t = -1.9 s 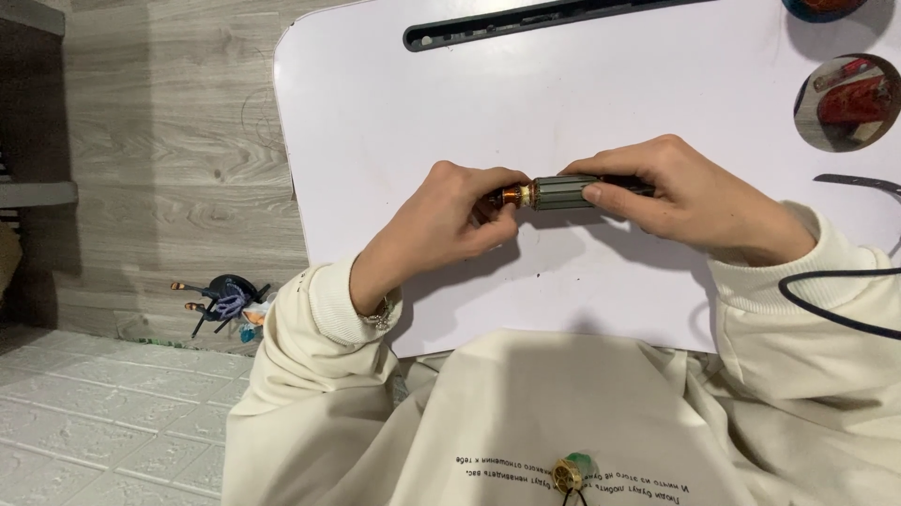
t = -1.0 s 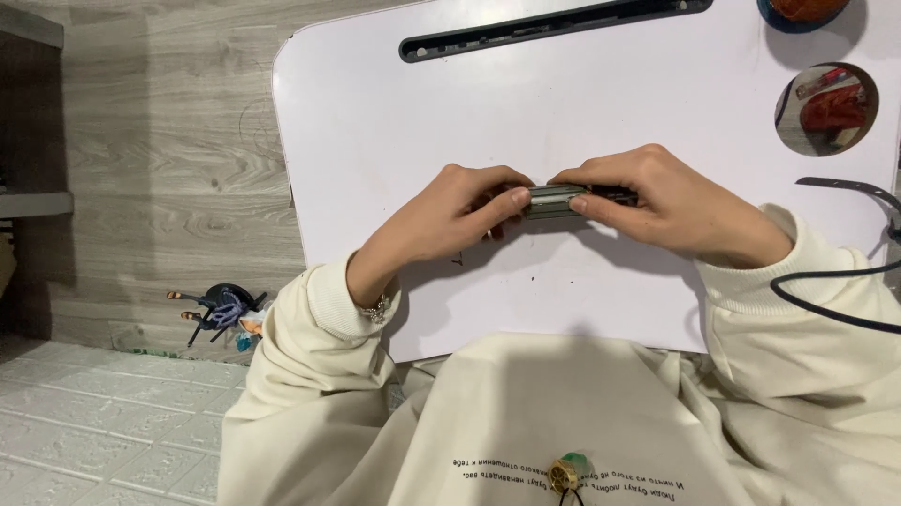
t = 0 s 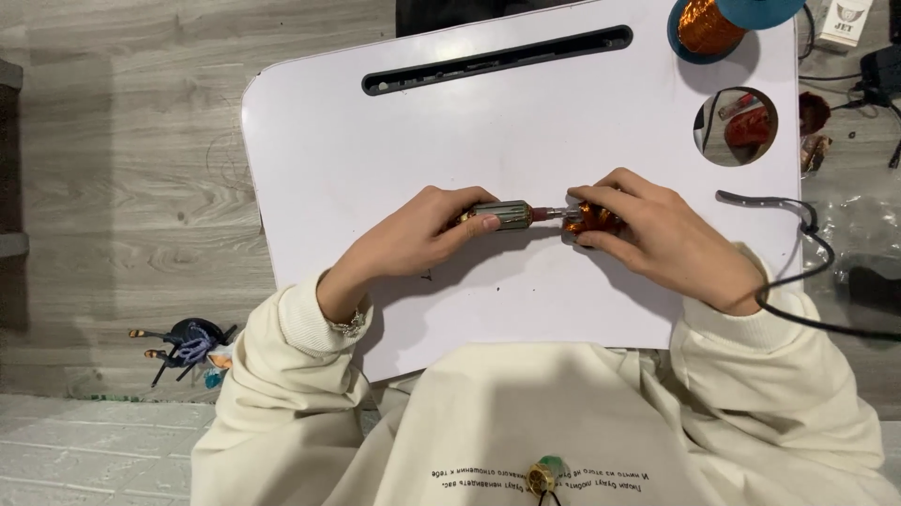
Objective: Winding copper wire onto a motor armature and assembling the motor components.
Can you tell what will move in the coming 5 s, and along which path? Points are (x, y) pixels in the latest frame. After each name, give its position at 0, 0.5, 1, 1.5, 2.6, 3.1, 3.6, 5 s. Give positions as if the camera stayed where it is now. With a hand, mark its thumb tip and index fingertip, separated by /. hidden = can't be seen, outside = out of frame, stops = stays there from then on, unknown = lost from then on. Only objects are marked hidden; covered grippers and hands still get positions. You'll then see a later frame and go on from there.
green motor armature with metal shaft: (501, 215) (488, 211) (484, 174) (522, 207) (495, 140) (498, 135) (477, 123) (452, 129)
small gray looped holder wrapped in copper wire: (590, 219) (591, 220) (571, 237) (579, 151) (525, 234) (527, 240) (523, 269) (536, 171)
left hand: (494, 219)/(499, 221) (476, 211)/(496, 209) (470, 172)/(490, 180) (509, 210)/(529, 202) (482, 152)/(503, 134) (482, 152)/(505, 126) (460, 143)/(484, 113) (439, 149)/(464, 127)
right hand: (587, 241)/(573, 197) (588, 238)/(586, 197) (569, 254)/(575, 229) (563, 178)/(584, 139) (528, 235)/(515, 207) (491, 229)/(489, 241) (485, 257)/(477, 277) (552, 186)/(537, 136)

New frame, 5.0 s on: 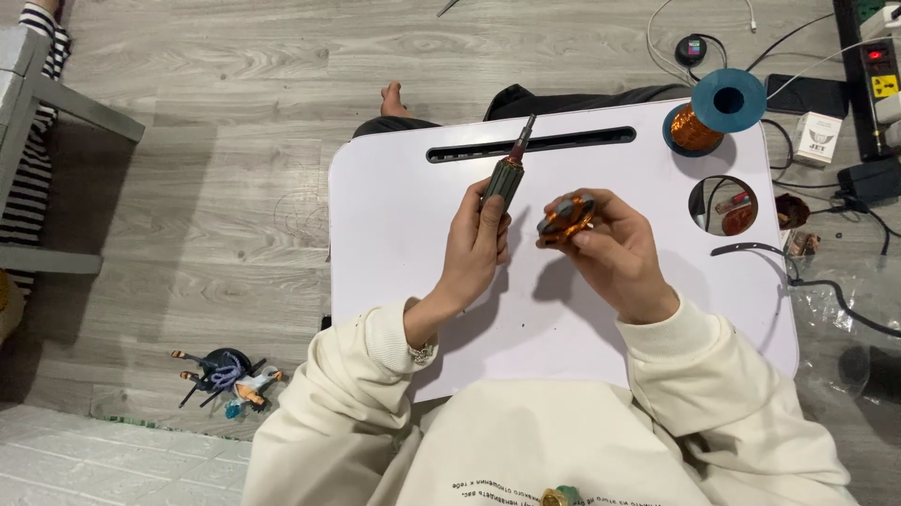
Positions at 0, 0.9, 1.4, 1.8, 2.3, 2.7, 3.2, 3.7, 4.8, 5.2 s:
green motor armature with metal shaft: (503, 186) (527, 206) (526, 202) (522, 217) (529, 223) (526, 226) (523, 227) (533, 225) (536, 212) (539, 217)
small gray looped holder wrapped in copper wire: (567, 221) (543, 261) (560, 256) (571, 262) (572, 267) stops
left hand: (493, 198)/(511, 186) (523, 215)/(532, 191) (529, 220)/(521, 186) (542, 231)/(534, 204) (543, 240)/(545, 212) (546, 254)/(540, 195) (544, 257)/(537, 199) (544, 261)/(542, 186) (530, 240)/(544, 190) (528, 240)/(548, 197)
right hand: (579, 234)/(568, 196) (533, 278)/(526, 263) (544, 265)/(542, 260) (549, 266)/(549, 264) (554, 270)/(554, 266) (560, 276)/(554, 274) (565, 294)/(555, 276) (561, 292)/(554, 273) (560, 278)/(558, 261) (568, 284)/(560, 267)

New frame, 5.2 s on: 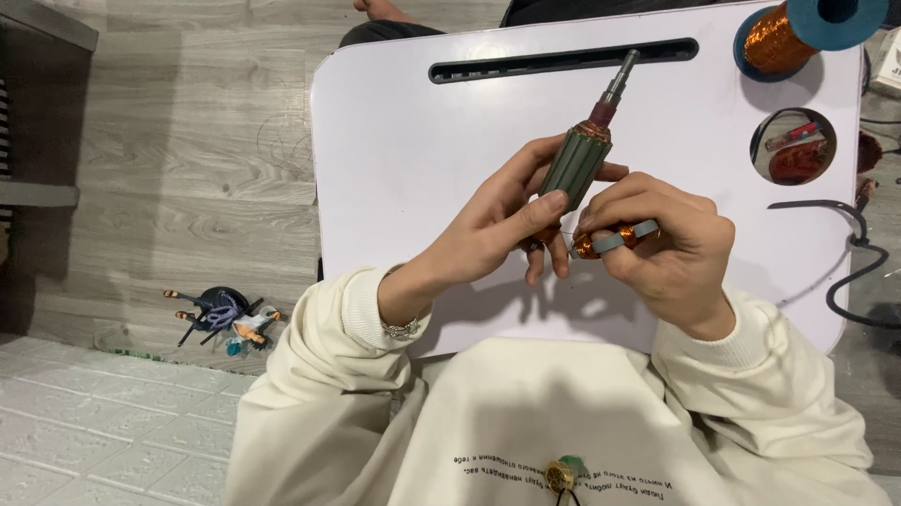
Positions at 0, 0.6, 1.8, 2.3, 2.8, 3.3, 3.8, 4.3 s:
green motor armature with metal shaft: (574, 167) (589, 170) (598, 182) (603, 185) (601, 189) stops
small gray looped holder wrapped in copper wire: (614, 239) (618, 237) (632, 252) (625, 274) (620, 278) (631, 267) stops
left hand: (559, 200)/(588, 138) (538, 233)/(593, 142) (541, 255)/(597, 148) (549, 254)/(594, 150) (549, 253)/(600, 154) (539, 261)/(603, 157) stops
right hand: (603, 251)/(595, 232) (603, 250)/(599, 225) (602, 266)/(607, 239) (599, 302)/(597, 257) (596, 311)/(590, 262) (607, 300)/(601, 255) stops

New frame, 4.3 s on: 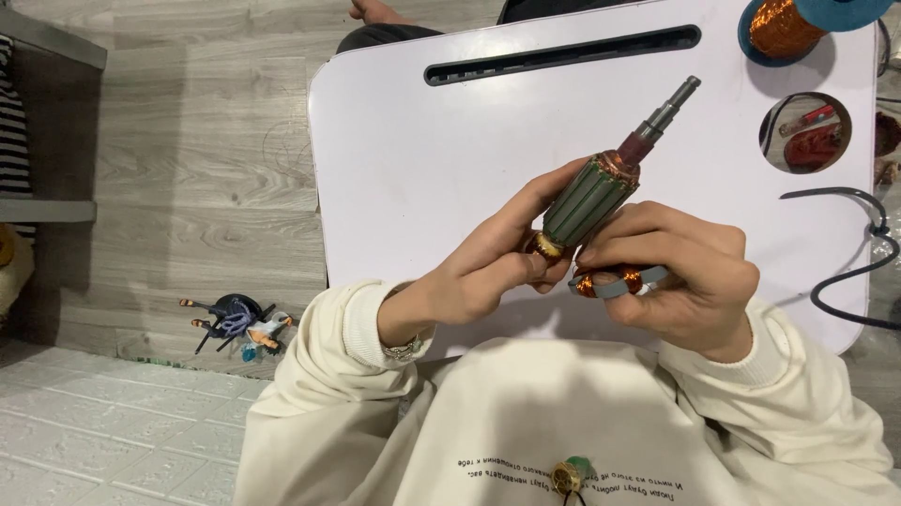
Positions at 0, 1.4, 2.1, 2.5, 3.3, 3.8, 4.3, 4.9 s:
green motor armature with metal shaft: (588, 201) (574, 167) (583, 147) (595, 193) (628, 209) (668, 204) (680, 226) (693, 260)
small gray looped holder wrapped in copper wire: (617, 281) (618, 304) (505, 302) stops
left hand: (526, 270)/(586, 167) (522, 217)/(565, 133) (539, 181)/(578, 127) (546, 198)/(579, 173) (587, 204)/(584, 148) (627, 206)/(602, 184) (643, 235)/(643, 247) (625, 278)/(626, 290)
right hand: (596, 311)/(593, 259) (634, 292)/(605, 243) (601, 249)/(584, 226) (572, 204)/(573, 159) (599, 216)/(608, 167) (644, 213)/(637, 157) (711, 221)/(657, 180) (627, 289)/(680, 217)

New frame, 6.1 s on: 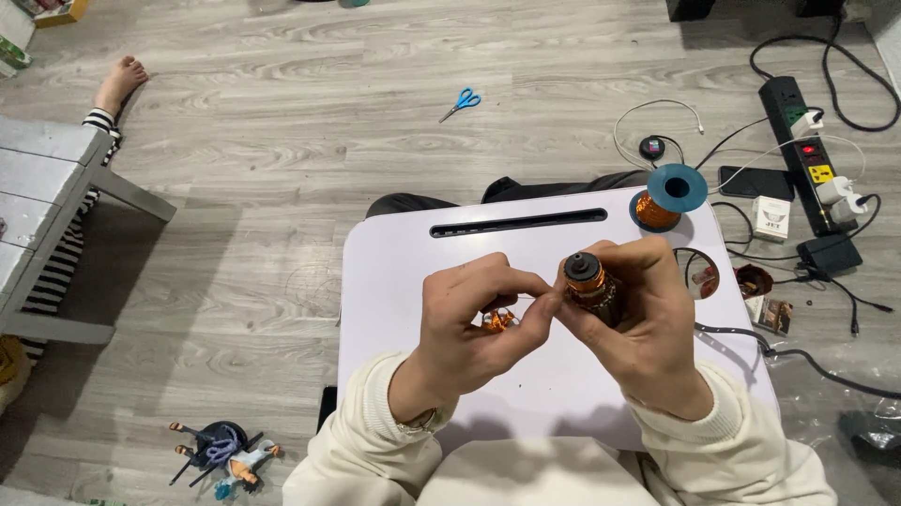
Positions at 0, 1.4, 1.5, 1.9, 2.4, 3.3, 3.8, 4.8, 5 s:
left hand: (553, 295)/(551, 297) (558, 305)/(557, 306) (557, 300)/(557, 305) (555, 298)/(557, 298) (556, 300)/(555, 301) (555, 301)/(551, 302) (560, 310)/(560, 311) stops
right hand: (559, 302)/(587, 260) (610, 289)/(570, 297) (610, 284)/(572, 297) (614, 306)/(571, 293) (614, 316)/(574, 304) (569, 334)/(588, 280) (582, 316)/(561, 271) (583, 327)/(590, 278) (563, 338)/(588, 284)

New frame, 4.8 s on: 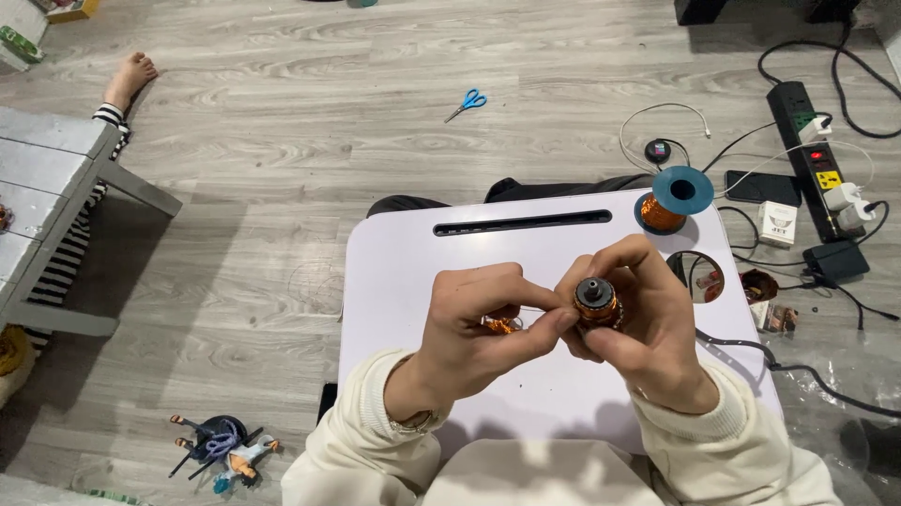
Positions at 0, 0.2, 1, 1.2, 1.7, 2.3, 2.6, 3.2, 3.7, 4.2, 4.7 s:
green motor armature with metal shaft: (598, 308) (600, 312) (587, 293) (594, 304) (586, 296) (597, 310) (587, 304) (583, 308) (583, 307) (574, 295) (579, 297)
left hand: (568, 313)/(564, 315) (568, 315)/(564, 316) (562, 302)/(554, 304) (560, 304)/(556, 310) (561, 307)/(556, 310) (561, 310)/(559, 310) (556, 304)/(555, 305) (556, 305)/(554, 307) (551, 310)/(546, 316) (548, 314)/(537, 312) (552, 302)/(547, 308)
right hand: (586, 329)/(594, 279) (567, 340)/(592, 286) (571, 321)/(563, 285) (554, 323)/(578, 268) (577, 319)/(566, 290) (584, 341)/(593, 286) (591, 329)/(579, 284) (613, 300)/(558, 286) (558, 328)/(575, 278) (581, 319)/(555, 270) (579, 321)/(557, 287)

